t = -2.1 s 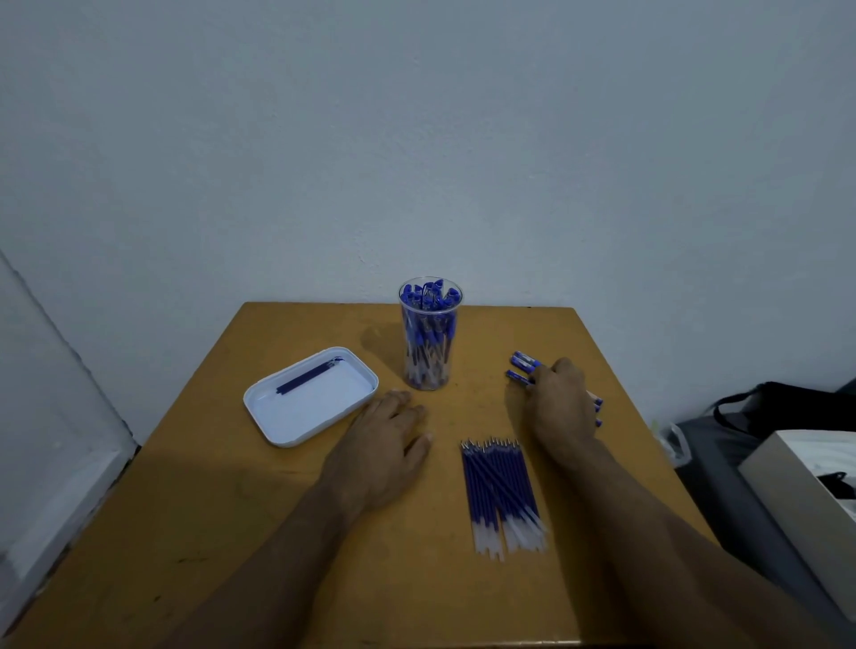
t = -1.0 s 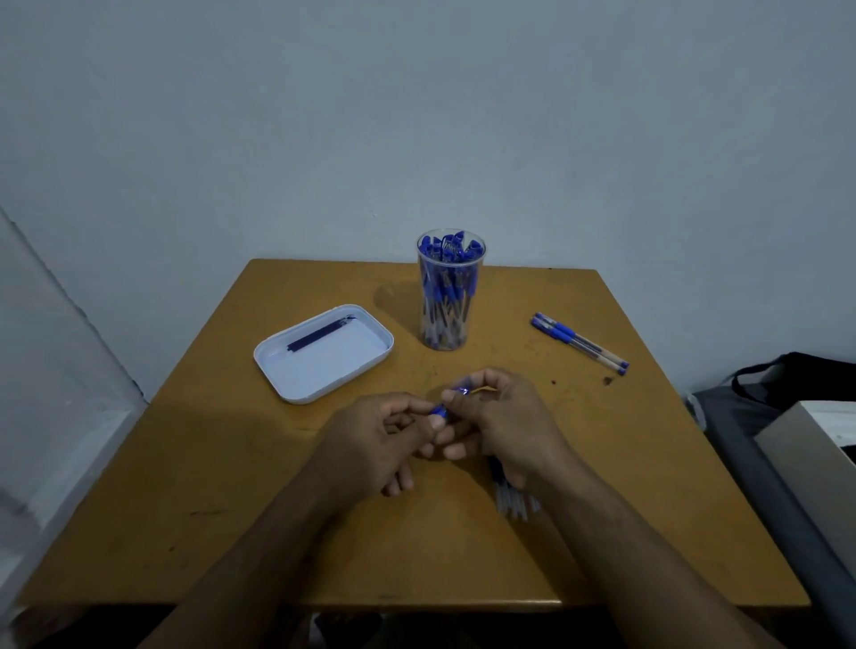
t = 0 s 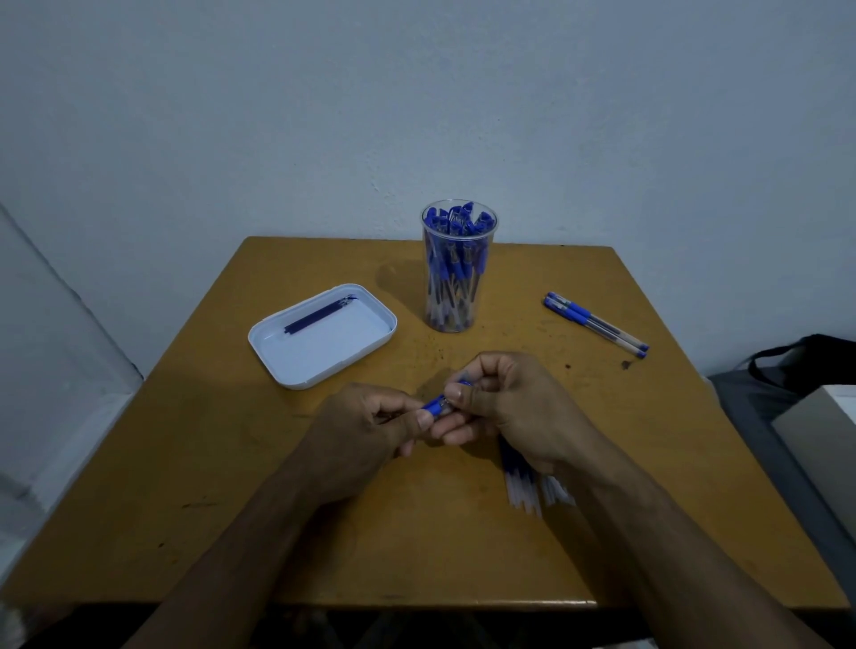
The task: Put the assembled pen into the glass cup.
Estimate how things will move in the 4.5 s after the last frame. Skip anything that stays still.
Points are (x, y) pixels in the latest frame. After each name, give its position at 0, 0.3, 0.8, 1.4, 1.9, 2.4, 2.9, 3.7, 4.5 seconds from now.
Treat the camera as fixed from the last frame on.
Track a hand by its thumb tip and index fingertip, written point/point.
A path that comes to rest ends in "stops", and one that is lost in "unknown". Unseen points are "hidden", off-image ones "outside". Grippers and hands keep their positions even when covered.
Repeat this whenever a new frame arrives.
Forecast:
blue gel pen: (429, 409) (430, 410) (400, 375) (415, 385) (424, 412) (427, 406) (430, 410) (429, 406) (419, 389)
blue and clear pen cap: (457, 388) (460, 390) (485, 365) (440, 398) (445, 406) stops
metal pen tip cone: hidden hidden (415, 352) (436, 359) hidden hidden hidden (466, 386) hidden
left hand: (428, 410)/(437, 426) (430, 409)/(437, 430) (394, 374)/(408, 381) (408, 393)/(418, 370) (439, 420)/(440, 377) (430, 410)/(440, 390) (434, 413)/(444, 392) (431, 413)/(440, 391) (419, 396)/(427, 373)
right hand: (447, 393)/(449, 394) (449, 392)/(448, 394) (481, 356)/(475, 349) (458, 398)/(445, 391) (457, 368)/(466, 406) (458, 380)/(460, 384) (466, 381)/(469, 399) (464, 387)/(456, 378) (447, 418)/(449, 416)

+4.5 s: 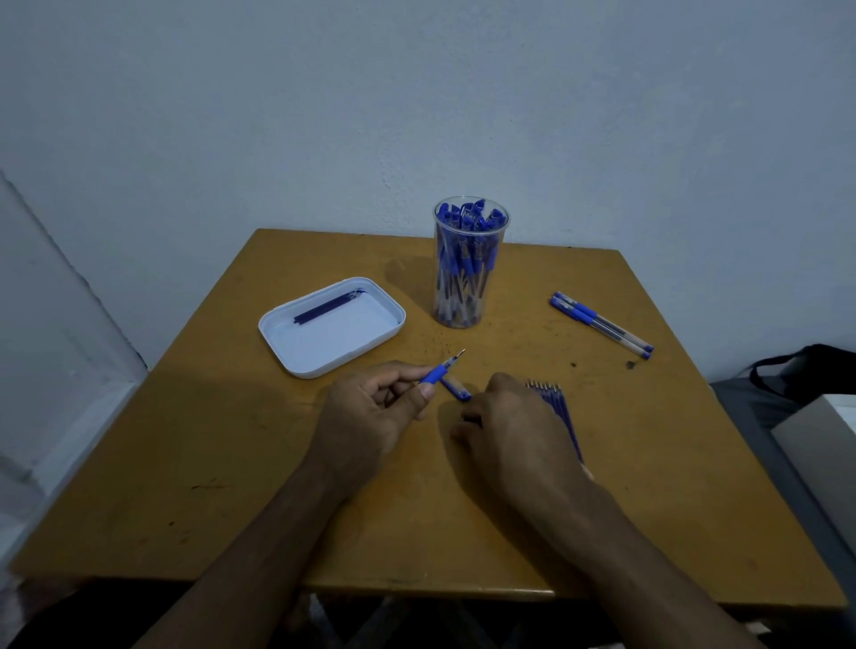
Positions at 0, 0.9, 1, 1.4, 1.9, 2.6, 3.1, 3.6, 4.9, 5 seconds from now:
blue gel pen: (428, 380) (435, 387) (435, 385) (432, 382) (435, 384) (435, 384) (435, 382) (275, 315) (209, 297) (228, 295)
blue ink refill: (456, 356) (467, 366) (472, 360) (544, 373) (542, 391) (547, 418) (547, 423) hidden hidden hidden
blue ink refill: (328, 308) (328, 308) (328, 308) (328, 308) (328, 308) (328, 308) (328, 308) (328, 308) (300, 317) (304, 310)
left hand: (428, 387)/(436, 365) (437, 398)/(446, 372) (436, 395)/(444, 370) (430, 391)/(441, 369) (431, 392)/(442, 372) (434, 394)/(443, 372) (433, 391)/(442, 369) (272, 321)/(278, 310) (206, 302)/(211, 295) (223, 301)/(230, 294)
right hand: (454, 410)/(455, 409) (460, 374)/(452, 375) (463, 368)/(455, 368) (566, 330)/(563, 317) (555, 390)/(545, 381) (545, 394)/(539, 387) (541, 393)/(535, 384) (374, 319)/(364, 314) (325, 309)/(309, 310) (332, 308)/(309, 317)

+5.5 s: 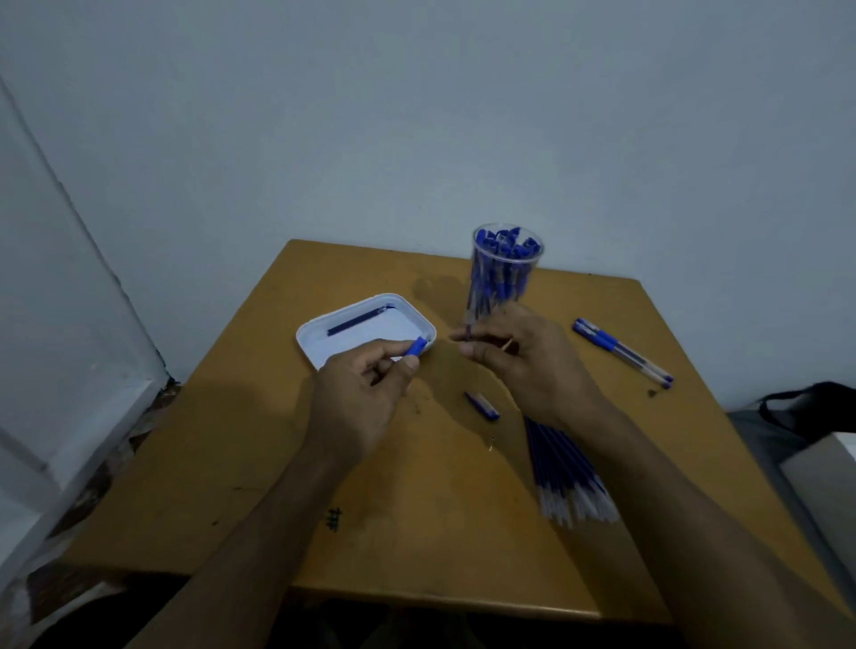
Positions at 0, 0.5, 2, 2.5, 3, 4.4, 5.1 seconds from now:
blue gel pen: (415, 349) (483, 388) (463, 374) (482, 396) (491, 407) (489, 408) (451, 369)
metal pen tip cone: (490, 447) (490, 447) hidden (516, 383) (519, 389) (513, 395) (469, 346)
blue ink refill: (475, 339) (594, 329) (478, 354) (503, 378) hidden hidden hidden
left hand: (408, 358)/(412, 342) (477, 398)/(489, 380) (457, 385)/(465, 370) (477, 405)/(487, 386) (488, 416)/(499, 394) (483, 415)/(495, 394) (449, 380)/(451, 364)
right hand: (464, 346)/(456, 330) (565, 345)/(551, 349) (496, 413)/(489, 412) (524, 383)/(516, 381) (527, 385)/(518, 386) (515, 379)/(519, 402) (502, 377)/(503, 356)

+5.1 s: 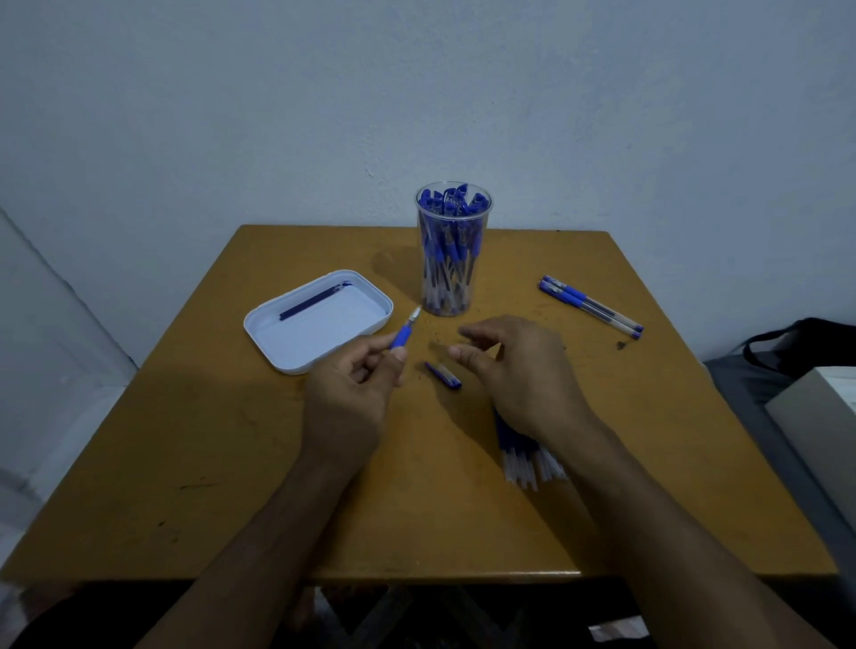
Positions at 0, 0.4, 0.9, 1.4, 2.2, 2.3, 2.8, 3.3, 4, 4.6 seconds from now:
blue gel pen: (400, 340) (393, 340) (427, 358) (438, 368) (437, 374) (438, 374) (490, 290) (505, 121) (447, 226) hidden
blue and clear pen cap: (444, 376) (432, 378) (477, 330) (476, 335) (471, 353) (471, 353) (557, 230) (561, 0) hidden hidden
metal pen tip cone: (416, 313) (410, 312) (451, 333) (465, 346) hidden hidden hidden hidden hidden hidden
blue gel pen: (588, 309) (588, 309) (588, 309) (588, 309) (588, 309) (588, 309) hidden hidden hidden (568, 296)
left hand: (398, 351)/(400, 335) (392, 349)/(394, 330) (427, 367)/(430, 340) (437, 380)/(443, 348) (439, 382)/(445, 355) (437, 381)/(443, 353) (420, 355)/(422, 321) (451, 344)/(448, 316) stops
right hand: (454, 342)/(456, 321) (444, 378)/(446, 367) (486, 321)/(492, 304) (485, 331)/(487, 317) (472, 348)/(476, 340) (466, 349)/(476, 337) (529, 256)/(544, 227) (527, 99)/(536, 49) (461, 178)/(461, 186) (572, 308)/(576, 291)

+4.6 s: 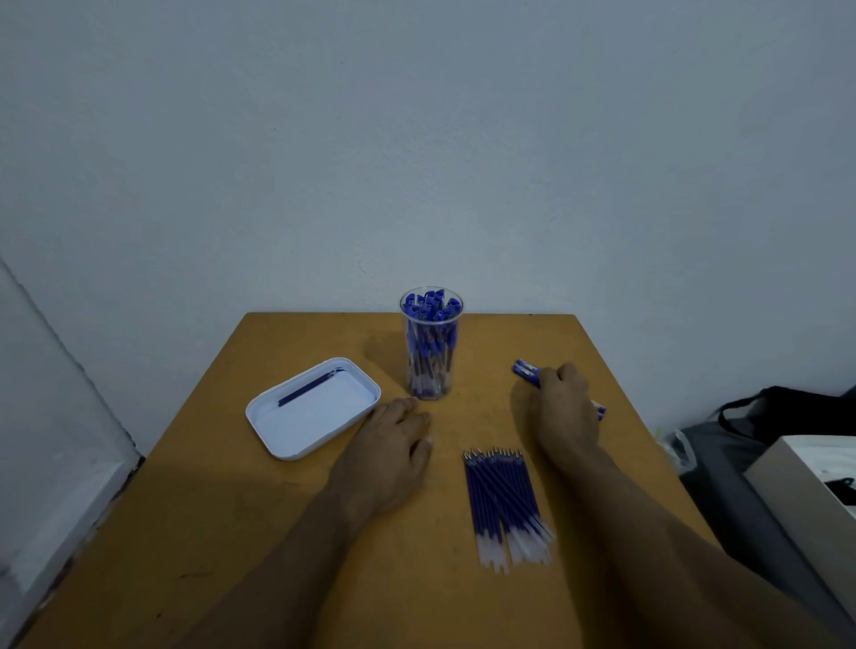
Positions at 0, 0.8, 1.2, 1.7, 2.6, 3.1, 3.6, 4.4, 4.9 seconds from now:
blue gel pen: (539, 379) (522, 379) (444, 506) (407, 474) (405, 475) (383, 450) (387, 450) (404, 475) (410, 478)
blue and clear pen cap: (524, 372) (512, 371) (441, 444) (434, 453) (434, 458) (447, 436) (420, 471) (428, 484) (428, 484)
left hand: (430, 430)/(429, 406) (430, 432)/(430, 401) (414, 467)/(427, 458) (413, 481)/(423, 474) (412, 478)/(420, 491) (382, 452)/(390, 444) (383, 457)/(388, 426) (411, 478)/(415, 445) (413, 482)/(419, 452)
right hand: (541, 391)/(544, 375) (526, 381)/(533, 376) (439, 460)/(431, 426) (423, 458)/(424, 456) (429, 454)/(427, 460) (444, 432)/(440, 423) (424, 466)/(424, 449) (429, 440)/(436, 472) (435, 452)/(441, 468)

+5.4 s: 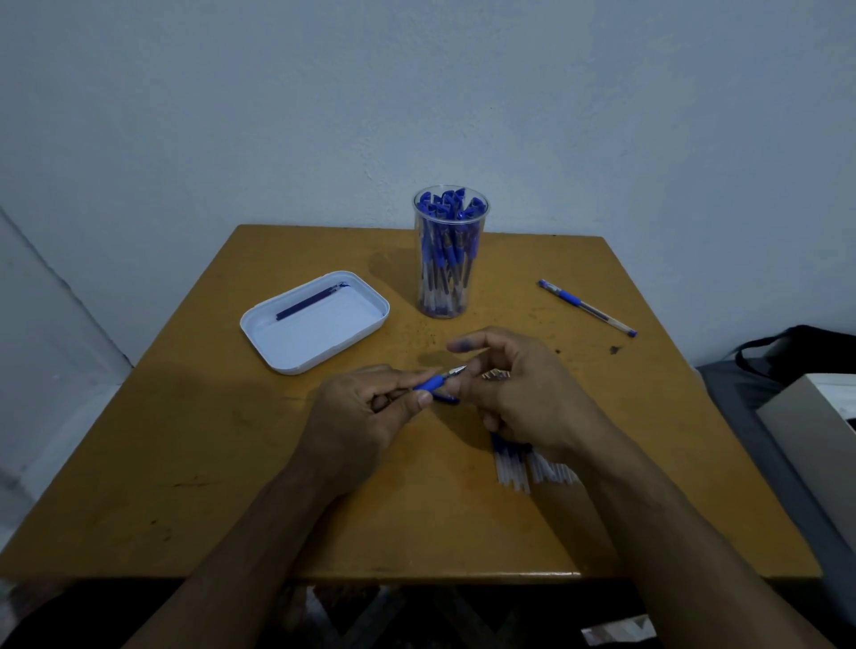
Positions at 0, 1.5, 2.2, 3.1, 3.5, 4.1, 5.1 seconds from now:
blue gel pen: (423, 388) (427, 379) (408, 375) (411, 378) (412, 378) (410, 374) (165, 302)
metal pen tip cone: (457, 371) (441, 434) (441, 434) (441, 434) (441, 434) (441, 434) hidden
blue ink refill: hidden (464, 355) (542, 365) (538, 410) (535, 412) (534, 416) hidden
left hand: (423, 392)/(431, 364) (429, 391)/(430, 373) (411, 381)/(412, 374) (414, 384)/(414, 377) (413, 385)/(415, 377) (412, 381)/(413, 375) (164, 303)/(167, 313)
right hand: (452, 373)/(450, 360) (461, 357)/(443, 359) (556, 369)/(535, 362) (544, 383)/(530, 386) (537, 378)/(528, 381) (530, 374)/(520, 372) (300, 307)/(284, 314)

